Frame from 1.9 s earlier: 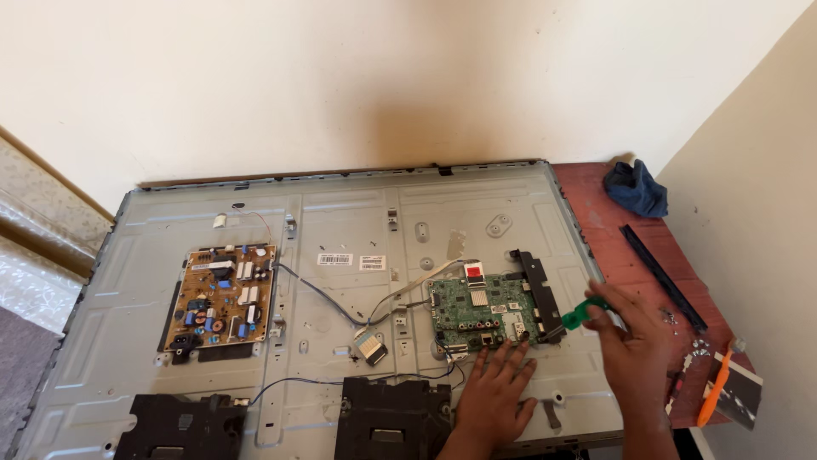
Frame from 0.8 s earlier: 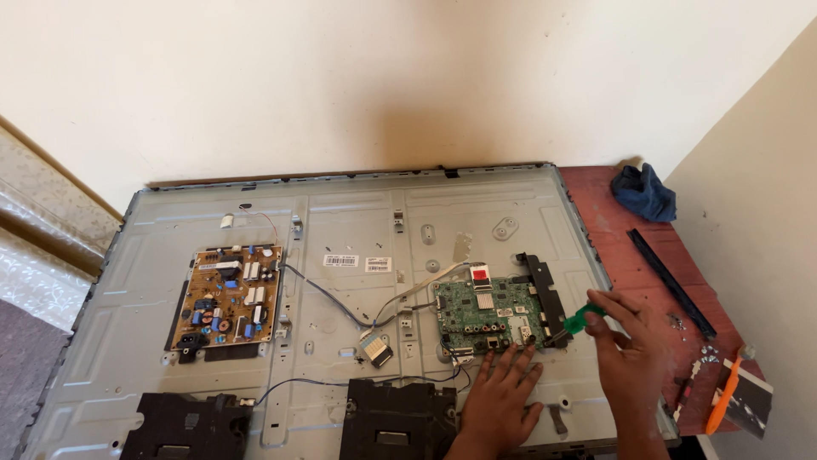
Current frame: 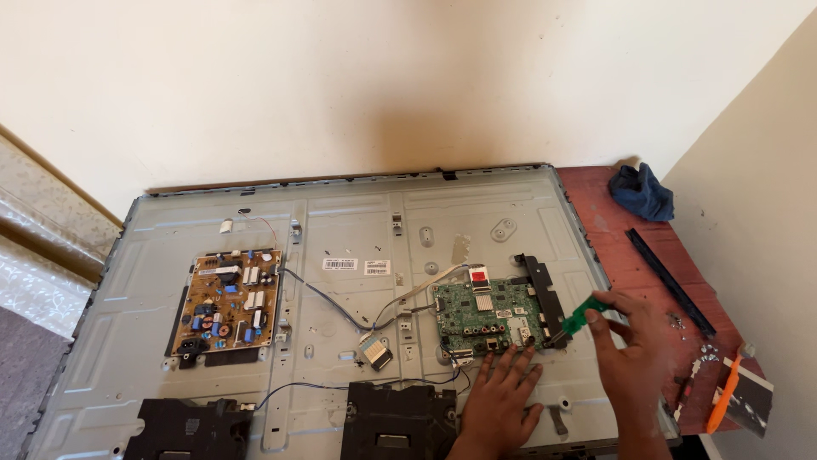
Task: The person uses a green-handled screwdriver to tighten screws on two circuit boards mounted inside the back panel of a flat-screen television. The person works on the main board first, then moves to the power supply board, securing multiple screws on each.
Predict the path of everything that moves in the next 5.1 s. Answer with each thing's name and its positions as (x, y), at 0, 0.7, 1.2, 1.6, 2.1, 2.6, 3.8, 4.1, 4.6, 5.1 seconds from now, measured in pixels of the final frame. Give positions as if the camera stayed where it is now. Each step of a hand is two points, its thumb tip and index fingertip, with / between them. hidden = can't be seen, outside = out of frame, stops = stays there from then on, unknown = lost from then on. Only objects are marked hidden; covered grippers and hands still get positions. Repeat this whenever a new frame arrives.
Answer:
green-handled screwdriver: (576, 323) (575, 325) (577, 324) (577, 326) (579, 331) (591, 318) (698, 328) (690, 329) (598, 350) (539, 356)
left hand: (540, 406)/(537, 369) (540, 407)/(538, 368) (541, 405)/(538, 366) (540, 405)/(538, 367) (541, 406)/(537, 368) (539, 403)/(537, 366) (546, 409)/(544, 371) (546, 411)/(542, 372) (495, 376)/(508, 361) (433, 361)/(430, 356)
right hand: (588, 312)/(600, 291) (592, 316)/(596, 286) (599, 320)/(600, 286) (598, 324)/(603, 294) (587, 329)/(596, 303) (582, 318)/(605, 292) (686, 321)/(698, 323) (679, 321)/(693, 324) (577, 341)/(590, 344) (514, 351)/(526, 353)

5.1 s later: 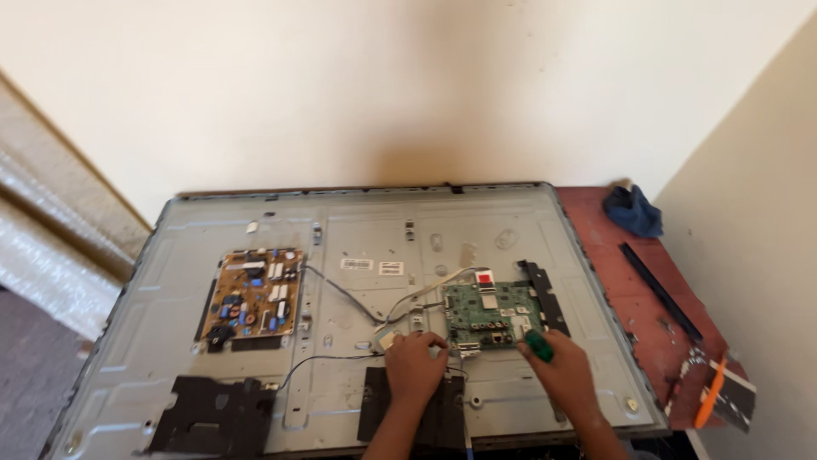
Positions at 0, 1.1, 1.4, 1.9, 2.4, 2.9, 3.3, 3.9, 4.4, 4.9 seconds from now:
green-handled screwdriver: (543, 349) (463, 344) (463, 338) (464, 339) (463, 341) (464, 339) (467, 338) (469, 338) (518, 323) (488, 331)
right hand: (520, 344)/(530, 347) (461, 351)/(461, 341) (457, 350)/(464, 342) (455, 351)/(462, 340) (458, 348)/(462, 340) (455, 348)/(463, 339) (457, 346)/(465, 339) (456, 348)/(467, 335) (520, 307)/(521, 314) (498, 314)/(499, 314)

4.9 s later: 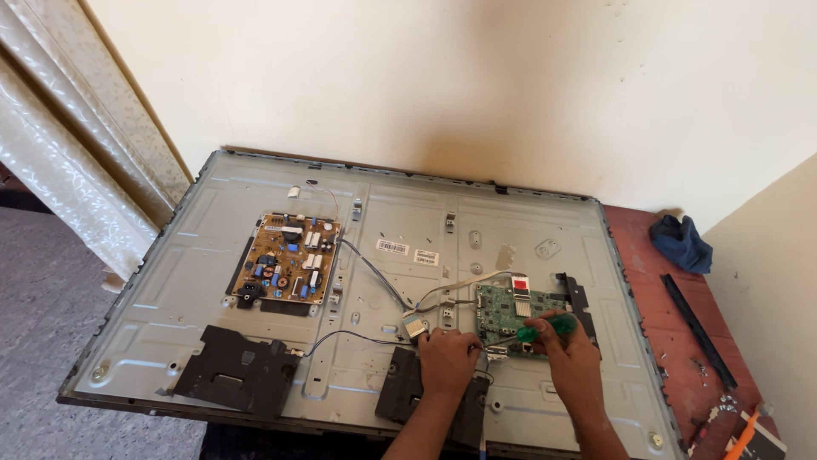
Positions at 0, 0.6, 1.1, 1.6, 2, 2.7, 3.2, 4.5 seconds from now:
green-handled screwdriver: (527, 335) (522, 335) (522, 338) (520, 342) (518, 339) (513, 336) (512, 328) (511, 329)
right hand: (541, 320)/(540, 320) (531, 324)/(531, 323) (530, 326)/(532, 324) (526, 330)/(531, 327) (525, 327)/(529, 324) (511, 331)/(519, 320) (527, 328)/(525, 297) (523, 318)/(521, 296)

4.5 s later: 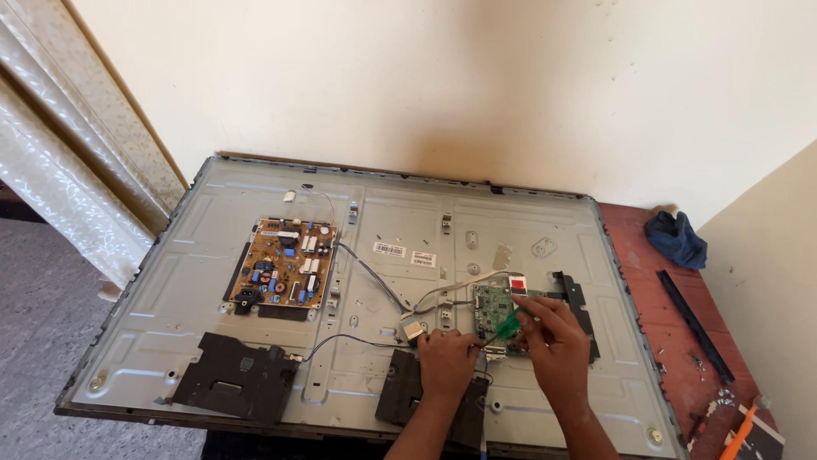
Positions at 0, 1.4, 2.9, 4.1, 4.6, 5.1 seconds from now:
green-handled screwdriver: (508, 328) (507, 326) (509, 329) (510, 327) (514, 327) (463, 344)
right hand: (520, 317)/(517, 295) (523, 324)/(520, 298) (521, 330)/(516, 300) (511, 332)/(509, 303) (502, 330)/(505, 306) (494, 344)/(486, 320)

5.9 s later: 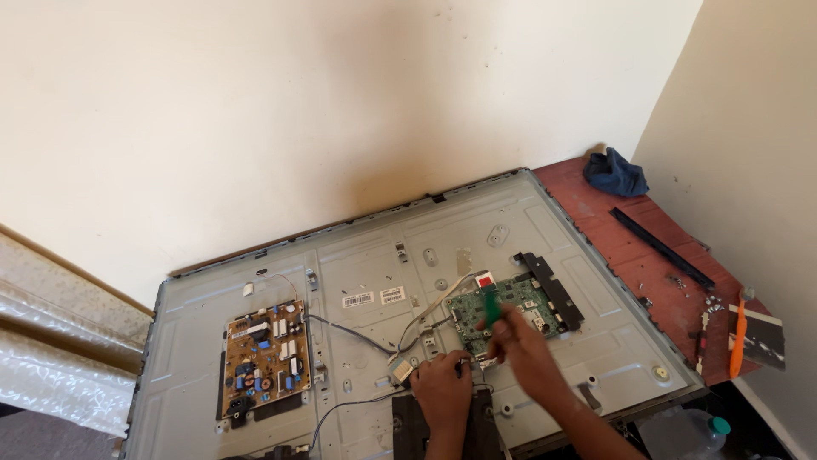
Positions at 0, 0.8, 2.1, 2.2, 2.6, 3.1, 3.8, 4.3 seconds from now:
green-handled screwdriver: (492, 313) (483, 325) (474, 329) (475, 330) (473, 339) (470, 331) (757, 290) (724, 307)
right hand: (497, 326)/(488, 314) (483, 333)/(487, 327) (479, 323)/(473, 293) (474, 321)/(474, 298) (471, 331)/(457, 307) (458, 334)/(456, 304) (733, 293)/(753, 292) (708, 303)/(736, 310)

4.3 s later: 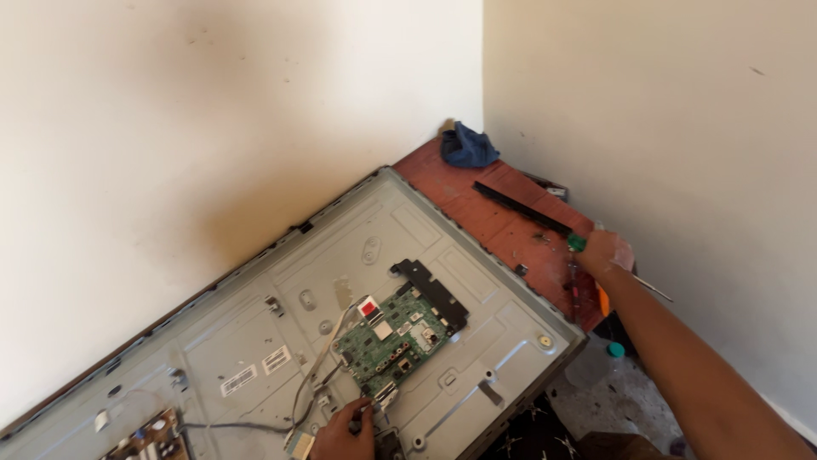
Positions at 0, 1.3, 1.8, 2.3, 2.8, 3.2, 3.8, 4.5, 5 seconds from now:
green-handled screwdriver: (582, 247) (346, 316) (353, 312) (360, 310) (350, 320) (349, 317) (349, 299) (301, 327) (304, 327)
right hand: (569, 247)/(591, 245) (343, 338)/(362, 328) (350, 335)/(370, 325) (352, 334)/(370, 318) (350, 337)/(356, 325) (346, 336)/(361, 322) (329, 292)/(332, 285) (283, 322)/(293, 304) (286, 322)/(295, 305)

